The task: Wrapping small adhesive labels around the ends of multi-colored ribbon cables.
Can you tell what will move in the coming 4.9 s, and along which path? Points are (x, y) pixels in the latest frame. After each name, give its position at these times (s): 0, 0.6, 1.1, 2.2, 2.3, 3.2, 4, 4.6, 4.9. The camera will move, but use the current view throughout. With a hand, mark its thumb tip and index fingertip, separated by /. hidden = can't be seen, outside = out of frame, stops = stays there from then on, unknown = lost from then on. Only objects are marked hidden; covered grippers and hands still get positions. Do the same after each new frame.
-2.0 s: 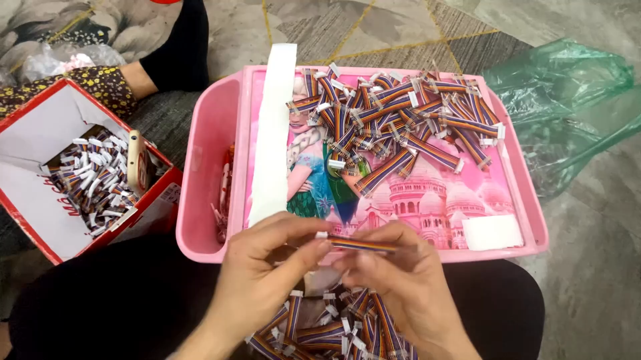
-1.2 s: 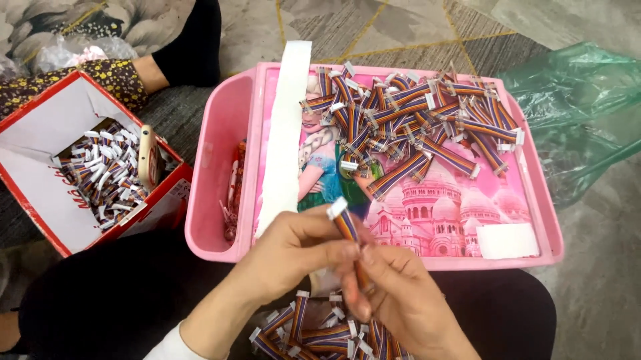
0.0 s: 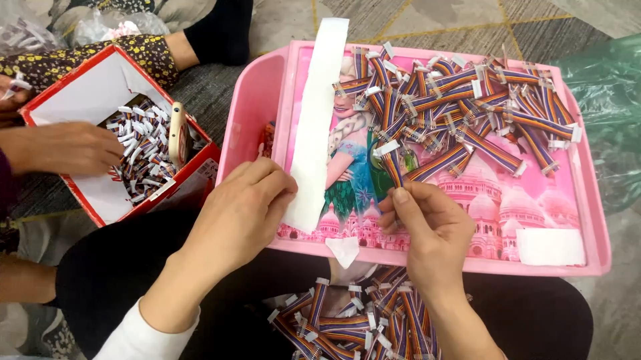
multi-colored ribbon cable: (396, 180) (395, 179) (392, 177) (398, 245) (398, 248) (391, 264) (397, 258) (425, 244) (413, 245)
white adhesive label: hidden hidden (303, 213) (328, 260) (330, 262) (339, 223) (357, 230) (376, 226) (368, 225)
white adhesive label: hidden hidden hidden (330, 265) (331, 266) (338, 226) (352, 236) (370, 232) (362, 233)
left hand: (287, 199)/(290, 192) (289, 195)/(285, 187) (296, 208)/(293, 178) (326, 255)/(317, 248) (326, 259)/(318, 247) (339, 251)/(339, 239) (328, 255)/(341, 245) (330, 271)/(322, 234) (348, 253)/(349, 245)
right hand: (400, 197)/(397, 188) (399, 197)/(396, 188) (395, 197)/(394, 186) (365, 252)/(354, 243) (356, 258)/(353, 256) (352, 257)/(347, 241) (355, 259)/(346, 251) (377, 247)/(368, 245) (368, 251)/(363, 250)

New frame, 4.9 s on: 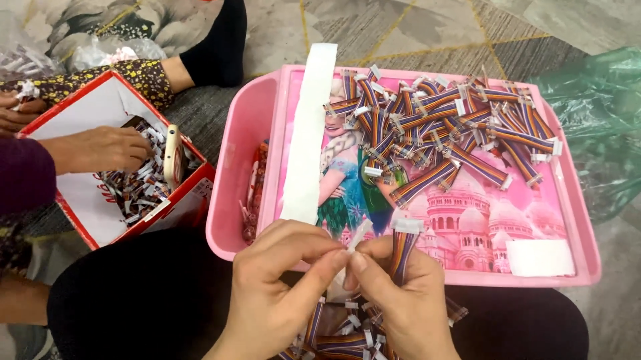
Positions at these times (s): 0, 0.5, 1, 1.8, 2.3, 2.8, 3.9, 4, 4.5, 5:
multi-colored ribbon cable: (401, 256) (470, 218) (433, 220) (399, 241) (386, 234) (361, 217) (383, 279) (374, 280) (381, 270) (390, 282)
white adhesive label: (358, 238) (397, 216) (373, 225) (367, 261) (374, 245) (357, 236) (382, 278) (377, 280) (380, 269) (385, 280)
white adhesive label: (353, 245) (222, 187) (268, 203) stops
left hand: (338, 265)/(339, 257) (196, 192)/(191, 193) (290, 246)/(266, 224) (362, 267)/(364, 248) (391, 247)/(375, 250) (386, 245)/(370, 241) (394, 300)/(379, 292) (392, 310)/(380, 287) (381, 278)/(377, 269) (380, 281)/(382, 269)
right hand: (359, 262)/(354, 262) (426, 232)/(422, 229) (406, 240)/(398, 235) (414, 239)/(384, 224) (412, 228)/(393, 231) (395, 257)/(390, 244) (406, 288)/(396, 277) (406, 286)/(397, 270) (405, 287)/(402, 274) (409, 283)/(399, 262)

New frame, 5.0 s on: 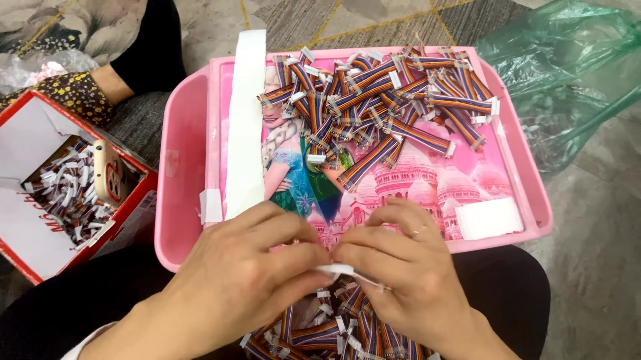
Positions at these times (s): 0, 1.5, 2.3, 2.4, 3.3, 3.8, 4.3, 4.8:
multi-colored ribbon cable: (343, 271) hidden (306, 210) stops
multi-colored ribbon cable: (369, 162) (336, 235) (341, 213) (348, 208) (344, 231) (327, 227) (320, 215) (321, 246)
white adhesive label: (338, 269) hidden (305, 210) stops
white adhesive label: (210, 206) (210, 206) (210, 206) (210, 206) (302, 251) (316, 244) (308, 229) (324, 227)
left hand: (318, 275)/(318, 262) (311, 221)/(324, 187) (180, 190)/(187, 175) (187, 190)/(193, 182) (298, 255)/(281, 166) (321, 246)/(315, 251) (321, 239)/(306, 247) (296, 282)/(323, 259)
right hand: (352, 271)/(338, 252) (348, 230)/(329, 253) (352, 233)/(336, 232) (356, 225)/(339, 220) (350, 248)/(333, 249) (338, 251)/(322, 230) (338, 251)/(333, 233) (346, 260)/(345, 248)

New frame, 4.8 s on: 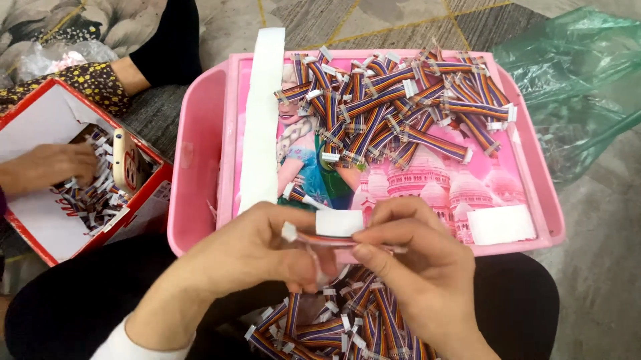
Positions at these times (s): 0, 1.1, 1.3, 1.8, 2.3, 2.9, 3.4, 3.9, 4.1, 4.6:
multi-colored ribbon cable: (335, 241) (343, 247) (339, 252) (341, 242) (331, 211) (316, 203) stops
multi-colored ribbon cable: (438, 143) (438, 143) (438, 143) (438, 143) (456, 139) (352, 256) (337, 260) (335, 283) (331, 270) (379, 194)
white adhesive label: (339, 223) (341, 248) (338, 253) (340, 242) hidden hidden (316, 203) stops
left hand: (311, 274)/(336, 253) (333, 259)/(341, 234) (325, 258)/(323, 249) (328, 253)/(336, 228) (343, 213)/(348, 187) (343, 243)/(356, 220) (332, 265)/(324, 277) (329, 285)/(325, 282) (316, 278)/(318, 270) (235, 205)/(237, 198)
right hand: (360, 256)/(359, 243) (360, 261)/(354, 245) (350, 264)/(345, 240) (356, 252)/(349, 238) (447, 155)/(454, 139) (365, 262)/(346, 276) (343, 276)/(326, 288) (337, 291)/(320, 297) (347, 280)/(333, 295) (381, 206)/(376, 195)

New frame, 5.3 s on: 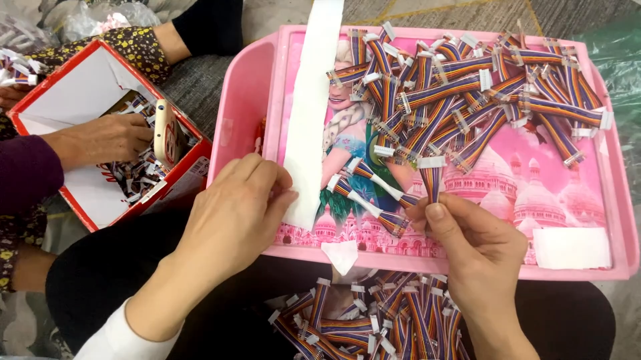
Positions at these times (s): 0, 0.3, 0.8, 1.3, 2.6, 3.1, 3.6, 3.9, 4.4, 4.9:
multi-colored ribbon cable: (434, 200) (434, 198) (431, 197) (430, 198) (383, 240) (367, 246) (374, 262) (366, 280) (379, 289) (378, 293)
white adhesive label: hidden hidden (302, 208) (305, 210) (358, 288) (359, 264) (367, 267) (374, 262) (376, 282) (380, 295)
left hand: (289, 199)/(279, 192) (303, 227)/(298, 224) (289, 212)/(277, 186) (290, 205)/(285, 198) (349, 296)/(356, 295) (374, 275)/(354, 282) (353, 242)/(356, 263) (358, 316)/(379, 268) (374, 317)/(361, 312) (377, 311)/(379, 303)
right hand: (435, 214)/(432, 195) (436, 212)/(434, 193) (434, 215)/(432, 194) (434, 214)/(430, 195) (394, 267)/(374, 251) (391, 287)/(366, 258) (397, 291)/(397, 279) (389, 310)/(394, 299) (398, 312)/(425, 307) (401, 323)/(395, 295)

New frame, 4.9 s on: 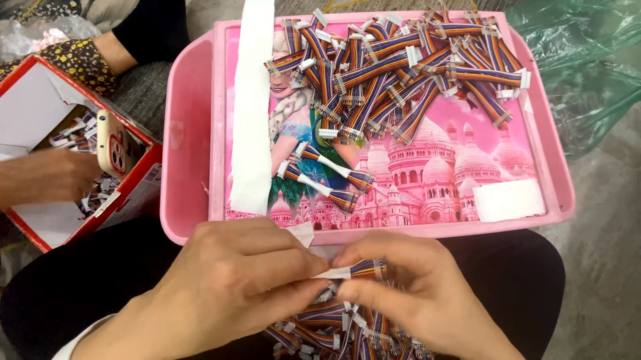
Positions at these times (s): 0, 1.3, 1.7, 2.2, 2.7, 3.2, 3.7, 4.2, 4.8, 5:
multi-colored ribbon cable: (335, 272) (324, 187) (323, 185) (320, 182) stops
multi-colored ribbon cable: (489, 76) (499, 77) (387, 204) (326, 277) (317, 277) (365, 163) (367, 166) (367, 165) (311, 245) (322, 228)
white adhesive label: (335, 273) hidden hidden hidden (318, 179) stops
white adhesive label: hidden hidden hidden hidden hidden (243, 192) (256, 193) (252, 194) (292, 271) (304, 277)
left hand: (318, 282)/(318, 274) (318, 218)/(332, 196) (338, 225)/(347, 181) (318, 235)/(341, 201) (317, 292)/(317, 289) (224, 180)/(222, 173) (243, 182)/(238, 178) (246, 215)/(246, 213) (285, 284)/(282, 196) (288, 274)/(298, 267)
right hand: (348, 294)/(341, 268) (493, 90)/(490, 81) (399, 214)/(380, 193) (340, 279)/(311, 294) (339, 298)/(323, 297) (381, 184)/(377, 168) (380, 188)/(377, 169) (378, 188)/(376, 168) (334, 260)/(315, 251) (338, 247)/(323, 235)

